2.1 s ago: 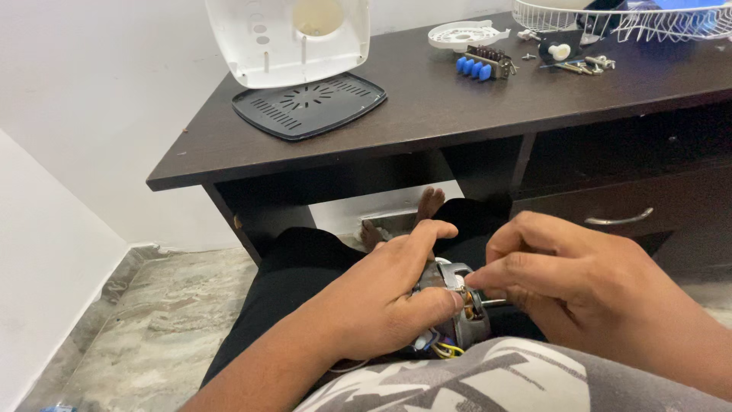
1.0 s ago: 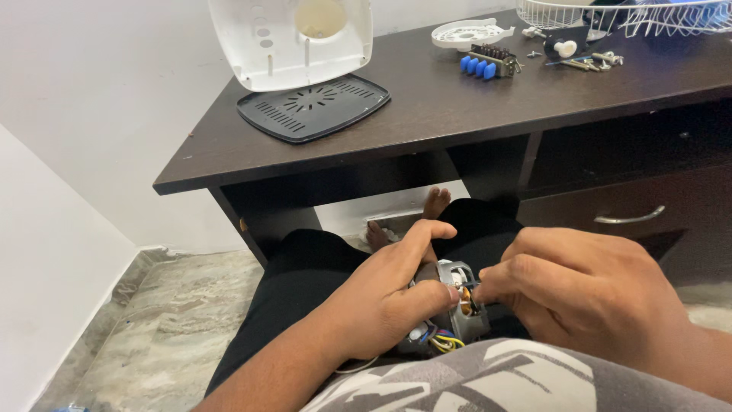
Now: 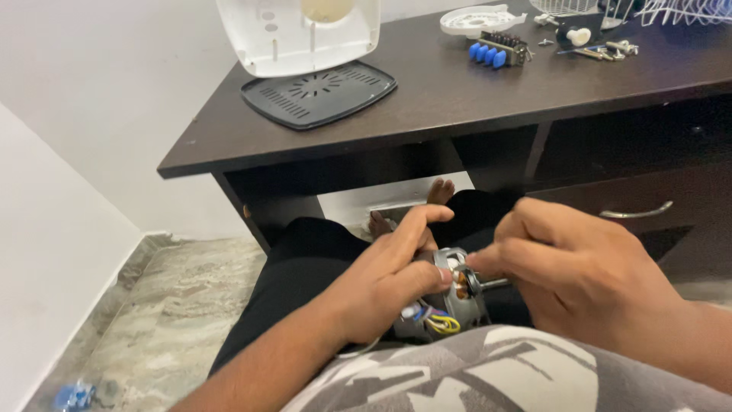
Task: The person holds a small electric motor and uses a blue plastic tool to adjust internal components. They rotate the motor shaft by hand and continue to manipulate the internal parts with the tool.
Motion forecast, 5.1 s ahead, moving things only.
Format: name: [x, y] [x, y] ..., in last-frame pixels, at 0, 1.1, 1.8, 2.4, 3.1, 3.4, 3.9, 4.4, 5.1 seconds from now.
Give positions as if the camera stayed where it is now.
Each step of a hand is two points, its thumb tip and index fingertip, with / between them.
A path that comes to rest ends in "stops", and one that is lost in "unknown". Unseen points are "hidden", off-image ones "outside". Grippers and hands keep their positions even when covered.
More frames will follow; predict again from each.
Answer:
thin blue tool: [463, 267] [468, 273] [493, 294] [491, 273] [469, 287] [481, 300] [485, 290] [482, 285] [472, 284]
left hand: [443, 275]/[448, 221] [460, 309]/[433, 228] [474, 319]/[436, 213] [417, 306]/[443, 209] [408, 321]/[446, 222] [452, 339]/[469, 242] [464, 324]/[473, 247] [452, 306]/[465, 250] [456, 320]/[469, 255]
right hand: [501, 275]/[477, 264] [505, 272]/[472, 267] [504, 307]/[501, 298] [490, 301]/[487, 278] [501, 289]/[481, 277] [483, 300]/[493, 308] [502, 286]/[505, 284] [503, 301]/[465, 273] [481, 276]/[494, 290]

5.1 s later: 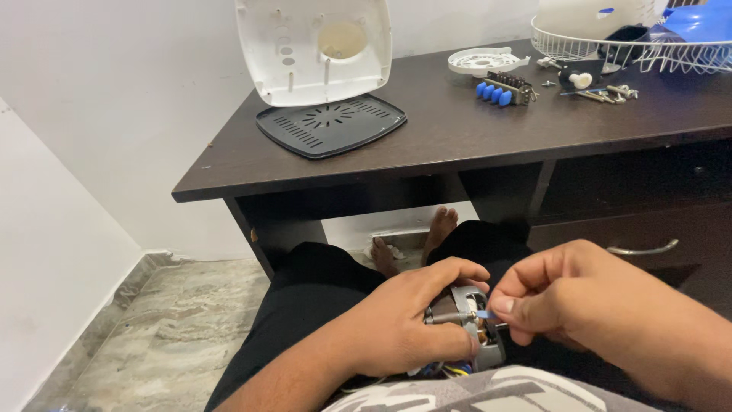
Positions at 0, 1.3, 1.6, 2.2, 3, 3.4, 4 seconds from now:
thin blue tool: [484, 315] [488, 307] [489, 315] [486, 320] [503, 309] [494, 304] [485, 310]
left hand: [470, 352]/[481, 285] [463, 345]/[482, 293] [464, 354]/[484, 291] [473, 360]/[488, 281] [459, 343]/[479, 291] [457, 339]/[480, 291] [457, 344]/[481, 300]
right hand: [493, 306]/[505, 321] [501, 325]/[508, 310] [497, 329]/[511, 324] [500, 308]/[517, 330] [508, 322]/[495, 309] [509, 322]/[494, 305] [495, 321]/[498, 317]

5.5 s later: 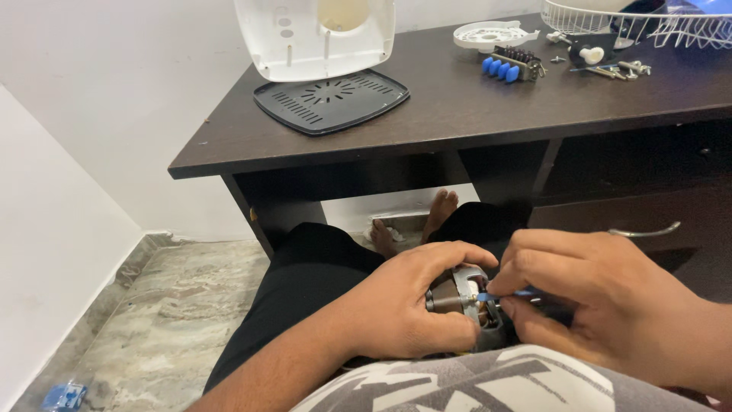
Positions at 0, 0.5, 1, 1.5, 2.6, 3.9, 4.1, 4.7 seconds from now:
small electric motor: [462, 306] [465, 304] [467, 304] [467, 302] [475, 302] stops
thin blue tool: [503, 296] [486, 298] [511, 300] [486, 298] [501, 306] [496, 303] [502, 300] [493, 299]
left hand: [468, 334]/[490, 271] [473, 337]/[491, 266] [480, 339]/[494, 273] [471, 336]/[493, 266] [490, 341]/[505, 253] [484, 336]/[486, 207] [483, 332]/[494, 214] [478, 329]/[488, 217]
right hand: [509, 321]/[504, 293] [501, 301]/[506, 297] [503, 313]/[515, 301] [506, 304]/[512, 305] [505, 291]/[511, 312] [523, 296]/[515, 318] [512, 299]/[514, 308] [513, 319]/[492, 289]

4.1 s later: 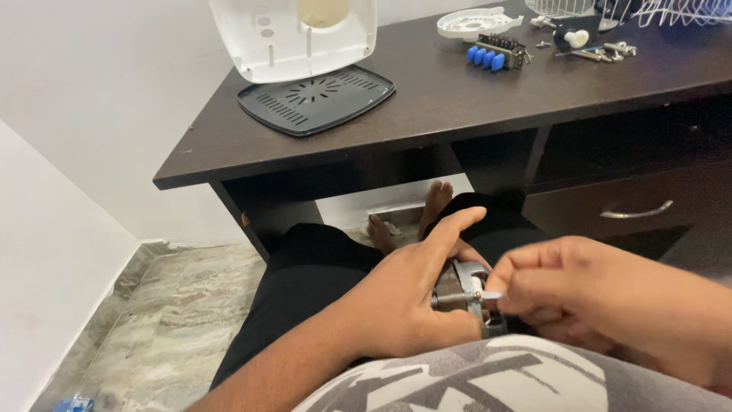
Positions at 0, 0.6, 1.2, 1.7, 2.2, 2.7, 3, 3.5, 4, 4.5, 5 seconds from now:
small electric motor: [463, 294] [461, 296] [462, 297] [459, 296] [458, 297] [455, 294] [455, 296] [459, 290] [444, 298] [432, 291] [490, 276]
thin blue tool: [493, 295] [483, 295] [488, 301] [485, 292] [482, 286] hidden hidden hidden [540, 267] [557, 222] [578, 168]
left hand: [472, 330]/[480, 210] [467, 327]/[475, 212] [483, 336]/[489, 217] [467, 326]/[477, 228] [461, 324]/[475, 235] [462, 325]/[478, 235] [475, 333]/[488, 227] [477, 327]/[492, 229] [450, 296]/[465, 239] [387, 259]/[442, 205] [479, 310]/[472, 242]
right hand: [502, 294]/[504, 302] [504, 314]/[481, 285] [491, 285]/[509, 320] [498, 297]/[511, 300] [506, 307]/[498, 288] [493, 298]/[481, 285] [489, 299]/[491, 305] [483, 291]/[492, 290] [501, 270]/[511, 263] [494, 235]/[504, 249] [551, 170]/[546, 202]

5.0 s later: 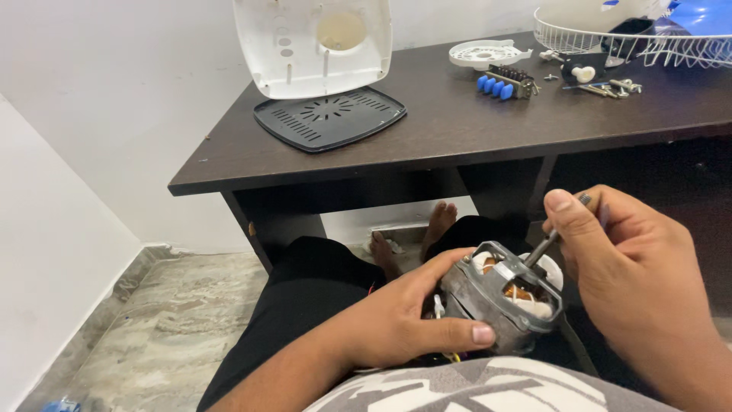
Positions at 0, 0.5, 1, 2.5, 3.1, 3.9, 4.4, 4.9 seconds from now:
small electric motor: [496, 300] [507, 295] [482, 296] [460, 304] [456, 306] [446, 317] stops
thin blue tool: [584, 200] [651, 232] [593, 242] [577, 241] [509, 262] [461, 248] [489, 265] [485, 264]
left hand: [485, 333]/[478, 265] [502, 322]/[491, 267] [490, 315]/[477, 299] [462, 342]/[469, 254] [462, 352]/[473, 257] [424, 315]/[458, 264] stops
right hand: [558, 201]/[552, 231] [612, 221]/[588, 250] [563, 243]/[564, 284] [545, 240]/[540, 254] [468, 272]/[475, 266] [487, 262]/[489, 259] [477, 287]/[464, 273] [483, 284]/[472, 273]

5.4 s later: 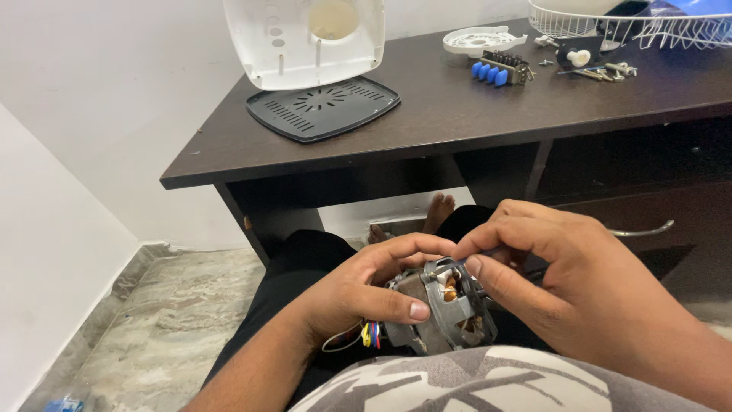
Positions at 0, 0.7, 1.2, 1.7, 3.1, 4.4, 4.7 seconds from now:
small electric motor: [441, 307] [443, 310] [446, 306] [443, 304] [500, 199] [473, 294] [478, 291]
thin blue tool: [469, 259] [449, 277] [465, 278] [479, 279] [516, 263] [488, 101] [488, 101]
long metal bolt: hidden hidden [423, 290] [423, 295] [475, 243] [489, 59] [583, 64]
left hand: [418, 314]/[455, 254] [435, 332]/[463, 260] [443, 332]/[448, 267] [461, 345]/[445, 283] [457, 210]/[557, 148] [461, 288]/[484, 259] [467, 295]/[489, 262]
right hand: [476, 274]/[466, 265] [453, 278]/[467, 280] [470, 271]/[473, 279] [507, 288]/[511, 277] [545, 267]/[537, 285] [510, 74]/[520, 79] [614, 74]/[609, 63]

